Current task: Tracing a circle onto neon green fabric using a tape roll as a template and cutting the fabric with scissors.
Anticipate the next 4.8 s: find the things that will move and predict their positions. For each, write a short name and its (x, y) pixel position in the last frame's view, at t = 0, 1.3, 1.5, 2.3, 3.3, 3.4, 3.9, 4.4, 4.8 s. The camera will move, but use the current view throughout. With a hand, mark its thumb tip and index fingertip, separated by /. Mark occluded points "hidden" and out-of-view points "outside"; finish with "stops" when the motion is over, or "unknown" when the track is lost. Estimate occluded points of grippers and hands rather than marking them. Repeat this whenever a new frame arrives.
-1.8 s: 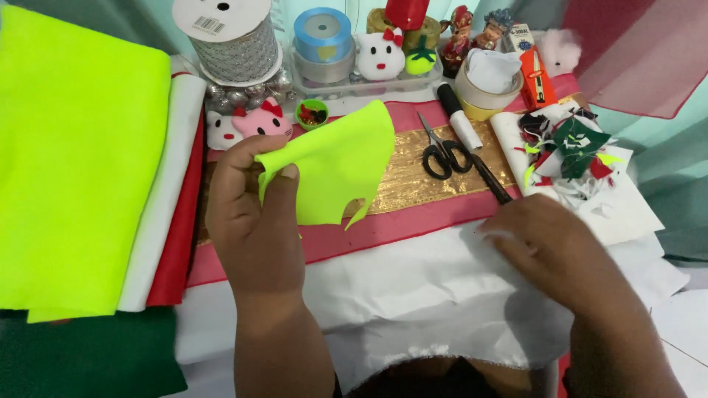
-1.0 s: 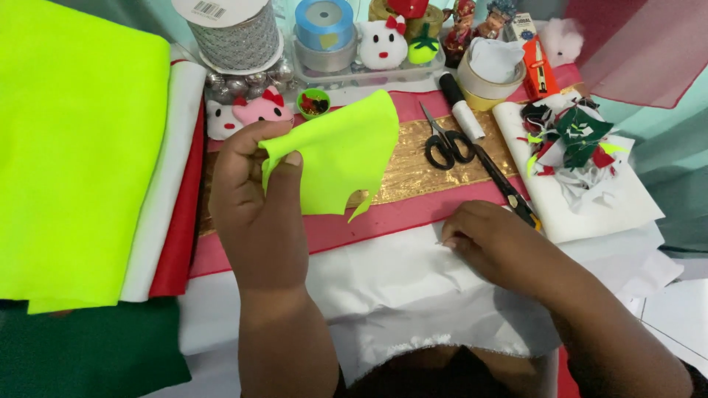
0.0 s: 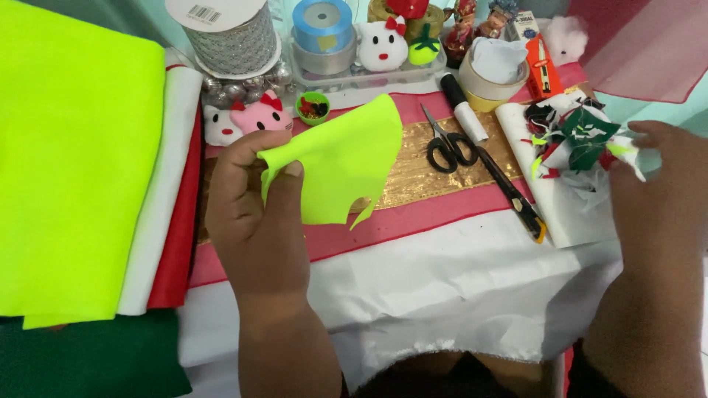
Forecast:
small neon green fabric piece: (336, 160) (329, 159) (332, 160) (314, 156) (302, 150) (319, 148) (378, 92) (386, 90) (401, 154)
black-handled scissors: (446, 143) (446, 143) (446, 143) (446, 143) (447, 140) (452, 120) (488, 28) (459, 38) (609, 80)
white thread spool: (471, 123) (471, 123) (471, 123) (463, 102) (445, 94) stops
left hand: (290, 169)/(282, 143) (285, 166)/(279, 138) (288, 168)/(282, 138) (271, 168)/(265, 139) (252, 169)/(207, 138) (255, 157)/(204, 110) (326, 77)/(309, 30) (351, 78)/(350, 21) (344, 159)/(324, 109)
right hand: (625, 167)/(632, 125) (625, 129)/(624, 115) (615, 115)/(630, 137) (467, 113)/(497, 136) (456, 143)/(464, 154) (466, 122)/(457, 136) (473, 32)/(469, 38) (457, 70)/(471, 49) (577, 108)/(611, 89)

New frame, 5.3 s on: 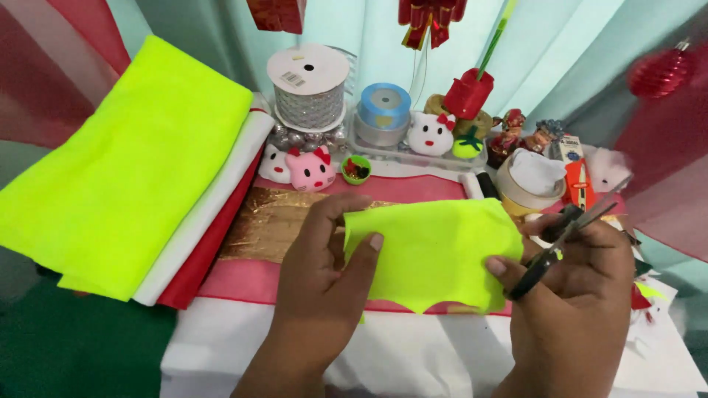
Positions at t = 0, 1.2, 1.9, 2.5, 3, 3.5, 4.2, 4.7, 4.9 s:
small neon green fabric piece: (431, 254) (431, 273) (464, 293) (463, 324) (433, 279) (440, 297) (384, 306) (361, 281) (359, 282)
black-handled scissors: (559, 243) (554, 241) (486, 243) (531, 270) (586, 257) (534, 256) (466, 238) (461, 256) (453, 257)
left hand: (374, 239)/(371, 207) (384, 248)/(388, 273) (466, 336)/(440, 339) (442, 304)/(428, 286) (399, 251)/(389, 236) (421, 271)/(413, 256) (349, 254)/(340, 206) (433, 342)/(425, 285) (429, 337)/(428, 281)
right hand: (491, 261)/(565, 227) (475, 263)/(541, 224) (444, 275)/(483, 231) (461, 293)/(512, 241) (492, 274)/(564, 236) (474, 281)/(523, 238) (453, 259)/(480, 227) (463, 277)/(478, 277) (460, 274)/(476, 267)

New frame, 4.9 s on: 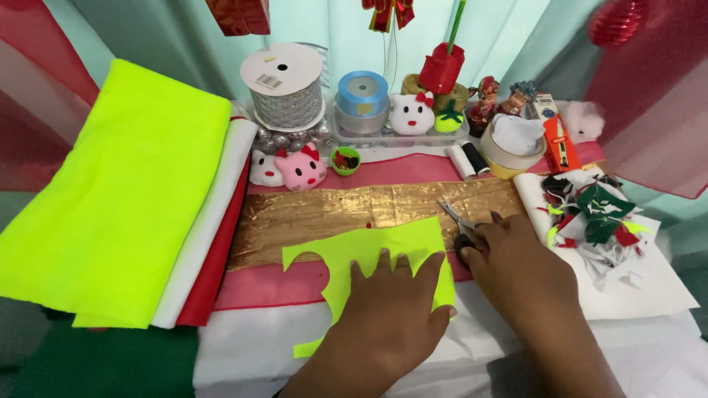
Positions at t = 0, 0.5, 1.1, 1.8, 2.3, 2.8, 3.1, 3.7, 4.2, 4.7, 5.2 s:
small neon green fabric piece: (374, 271) (368, 263) (378, 251) stops
black-handled scissors: (462, 230) (456, 240) (447, 255) stops
blue tape roll: (363, 92) (363, 92) (363, 92) (354, 83) (377, 224) (373, 223) (373, 222) (370, 217) stops
left hand: (449, 310)/(438, 258) (451, 312)/(442, 285) (345, 293)/(374, 287) (189, 333)/(211, 343) (206, 309)/(227, 313) (274, 264)/(289, 260) (250, 269)/(278, 245) (277, 242)/(288, 249) (272, 241)/(285, 245) (295, 230)/(315, 231) (302, 231)/(323, 229)
right hand: (467, 246)/(480, 236) (419, 228)/(419, 223) (420, 213)/(422, 207) (341, 91)/(362, 48) (390, 258)/(368, 189) (428, 173)/(411, 156) (388, 259)/(366, 191) (400, 249)/(371, 195) (393, 253)/(365, 193) (393, 255)/(365, 197) (399, 252)/(372, 187)

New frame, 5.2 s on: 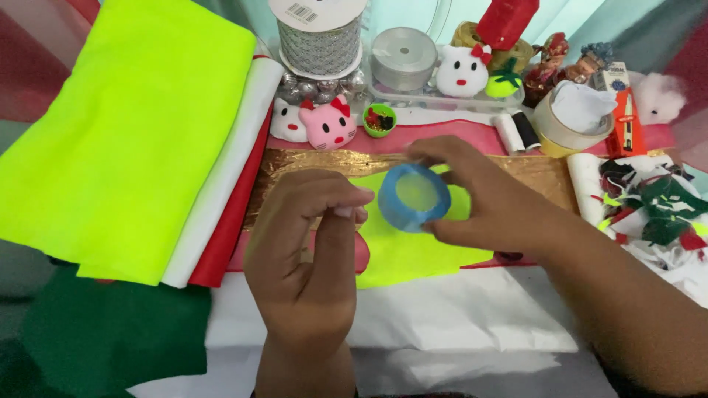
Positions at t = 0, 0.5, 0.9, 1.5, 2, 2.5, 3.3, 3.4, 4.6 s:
blue tape roll: (414, 197) (421, 201) (421, 212) (422, 214) (422, 214) (426, 206) stops
green pen: hidden hidden hidden hidden hidden (609, 89) (507, 225) (501, 226) (502, 203)
left hand: (339, 202)/(366, 203) (360, 204)/(391, 203) (365, 202)/(392, 205) (361, 206)/(388, 205) (380, 203)/(395, 184) (421, 256)/(451, 218) (422, 239)/(438, 195) stops
right hand: (431, 229)/(408, 154) (430, 239)/(401, 163) (428, 247)/(394, 175) (451, 147)/(451, 103) (535, 47)/(545, 48) (550, 95)/(558, 98) (451, 233)/(474, 247) (449, 234)/(467, 246) (454, 210)/(473, 230)

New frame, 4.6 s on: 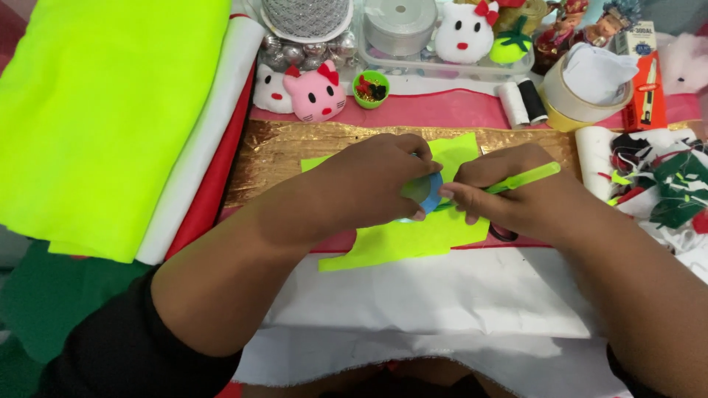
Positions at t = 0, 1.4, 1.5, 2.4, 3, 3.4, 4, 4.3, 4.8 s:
green pen: (500, 187) (516, 109) (507, 117) (505, 150) (502, 148) (503, 148) (482, 247) (449, 268) (446, 263)
left hand: (419, 219)/(436, 170) (422, 221)/(422, 165) (419, 222)/(417, 162) (419, 222)/(420, 157) (420, 222)/(419, 157) (423, 221)/(422, 157) (416, 220)/(411, 166) stops
right hand: (448, 193)/(469, 214) (485, 122)/(467, 134) (477, 131)/(465, 136) (480, 165)/(466, 174) (480, 166)/(468, 178) (479, 165)/(469, 173) (448, 248)/(441, 247) (418, 252)/(420, 249) (417, 248)/(424, 252)

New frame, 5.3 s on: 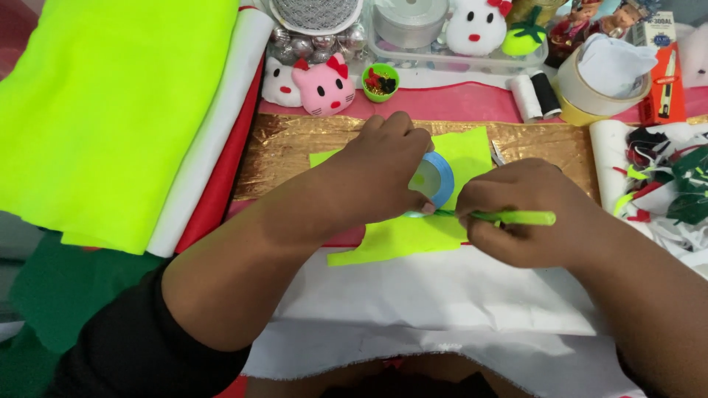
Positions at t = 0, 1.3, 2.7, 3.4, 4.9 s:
green pen: (496, 217) (609, 97) (379, 179) (362, 173) (409, 96)
left hand: (429, 214)/(427, 151) (439, 208)/(432, 142) (545, 282)/(471, 215) (542, 284)/(470, 217) (532, 282)/(469, 219)
right hand: (473, 219)/(464, 219) (562, 105)/(576, 83) (397, 199)/(406, 195) (385, 194)/(392, 189) (399, 126)/(390, 122)

